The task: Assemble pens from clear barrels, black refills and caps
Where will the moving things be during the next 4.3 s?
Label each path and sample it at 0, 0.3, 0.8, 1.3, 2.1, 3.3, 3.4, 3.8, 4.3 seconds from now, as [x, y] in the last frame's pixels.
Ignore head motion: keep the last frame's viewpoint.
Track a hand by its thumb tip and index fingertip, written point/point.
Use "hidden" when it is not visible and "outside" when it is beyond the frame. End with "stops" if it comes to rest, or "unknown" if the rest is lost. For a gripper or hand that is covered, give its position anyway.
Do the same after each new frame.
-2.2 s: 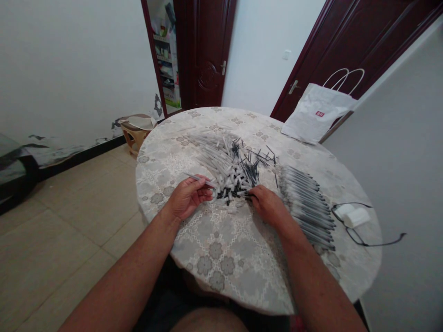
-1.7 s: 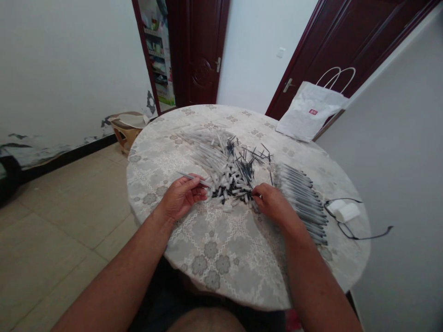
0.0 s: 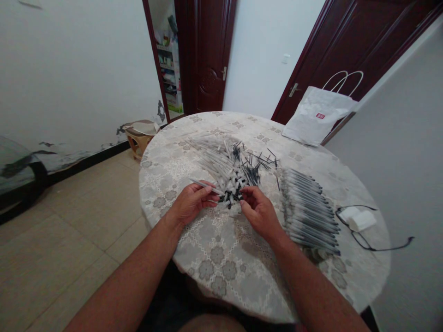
clear pen barrel: [206, 187] [211, 191] [213, 192] [214, 193] [213, 194] [213, 195] [214, 195] [213, 195] [219, 192]
black pen tip: [240, 192] [232, 196] [233, 197] [233, 197] [232, 198] hidden hidden hidden hidden
left hand: [214, 189]/[214, 188] [217, 194]/[220, 191] [219, 196]/[221, 191] [219, 196]/[222, 192] [220, 198]/[222, 194] [219, 199]/[222, 195] [219, 200]/[222, 195] [219, 200]/[221, 196] [214, 190]/[214, 188]
right hand: [242, 201]/[240, 195] [233, 200]/[235, 197] [232, 201]/[234, 198] [232, 201]/[234, 198] [233, 204]/[232, 199] [235, 204]/[233, 208] [235, 204]/[234, 213] [236, 204]/[232, 206] [241, 199]/[239, 209]

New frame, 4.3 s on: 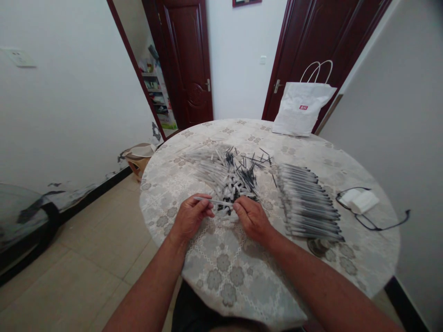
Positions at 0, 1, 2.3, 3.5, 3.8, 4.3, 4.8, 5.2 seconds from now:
clear pen barrel: [214, 201] [215, 200] [219, 193] [234, 197] [234, 197] [232, 194] [230, 196] [229, 197]
left hand: [209, 201]/[210, 198] [209, 202]/[210, 199] [194, 194]/[198, 193] [216, 218]/[216, 215] [213, 214]/[214, 213] [210, 201]/[212, 196] stops
right hand: [236, 204]/[236, 214] [237, 204]/[239, 212] [240, 196]/[240, 207] [252, 194]/[249, 191] [254, 194]/[250, 191] [252, 192]/[249, 190] [249, 195]/[246, 193] [247, 197]/[244, 195]

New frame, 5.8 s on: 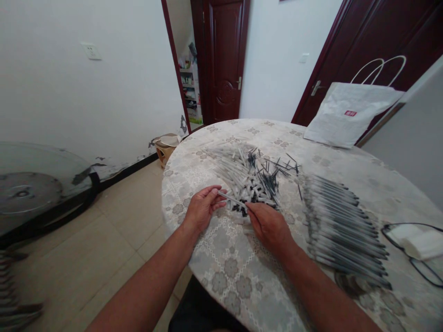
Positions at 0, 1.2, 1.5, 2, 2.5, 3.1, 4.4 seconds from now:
clear pen barrel: [234, 200] [272, 198] [329, 179] [326, 178] [318, 177] hidden hidden
left hand: [219, 189]/[221, 188] [233, 207]/[232, 204] [237, 216]/[238, 210] [237, 219]/[241, 217] [238, 218]/[239, 217] [239, 220]/[241, 215] [216, 201]/[215, 195]
right hand: [250, 212]/[244, 206] [289, 205]/[287, 206] [347, 185]/[344, 187] [342, 185]/[337, 185] [336, 183]/[330, 182] [277, 213]/[275, 212] [276, 210]/[273, 209]

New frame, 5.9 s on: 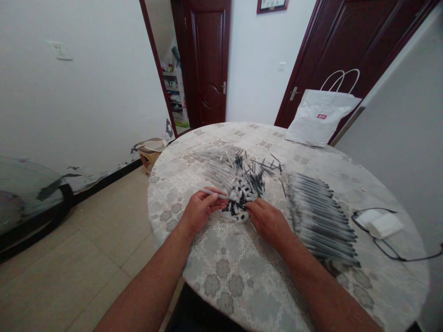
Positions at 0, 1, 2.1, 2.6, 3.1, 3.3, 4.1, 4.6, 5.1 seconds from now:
clear pen barrel: [216, 195] [207, 192] [213, 195] [217, 200] [219, 202] stops
left hand: [219, 195]/[220, 194] [209, 189]/[212, 190] [220, 197]/[221, 195] [229, 206]/[230, 202] [230, 208]/[233, 203] stops
right hand: [250, 211]/[245, 208] [246, 215]/[243, 214] [246, 209]/[243, 208] [241, 210]/[242, 208] [242, 212]/[242, 208] stops

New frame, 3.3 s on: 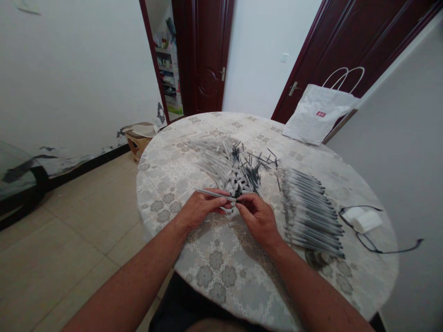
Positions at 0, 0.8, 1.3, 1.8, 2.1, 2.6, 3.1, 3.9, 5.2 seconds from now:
clear pen barrel: [215, 195] [216, 195] [216, 197] [216, 197] [219, 198] [218, 199] [218, 199] [219, 200] [232, 188]
left hand: [227, 201]/[230, 196] [227, 201]/[230, 197] [228, 203]/[230, 198] [228, 203]/[230, 199] [229, 205]/[231, 200] [229, 205]/[232, 201] [228, 206]/[231, 201] [230, 207]/[232, 204] [205, 204]/[206, 199]
right hand: [239, 206]/[238, 202] [238, 207]/[238, 203] [238, 208]/[238, 203] [238, 208]/[239, 202] [240, 207]/[237, 214] [240, 207]/[238, 215] [240, 209]/[238, 213] [240, 208]/[241, 221] [250, 201]/[248, 197]

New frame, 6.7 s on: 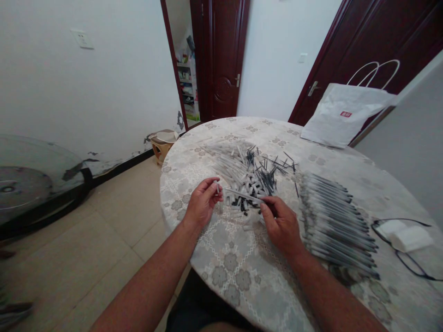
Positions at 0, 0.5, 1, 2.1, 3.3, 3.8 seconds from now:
clear pen barrel: [244, 196] [242, 197] [242, 196] [238, 198] [328, 181] [321, 177]
left hand: [217, 185]/[218, 180] [218, 185]/[218, 185] [219, 186]/[219, 186] [221, 187]/[220, 187] [225, 194]/[223, 191] [225, 197]/[223, 193]
right hand: [263, 206]/[261, 201] [260, 207]/[260, 204] [261, 207]/[260, 202] [255, 209]/[253, 208] [343, 190]/[339, 190] [332, 185]/[328, 182]

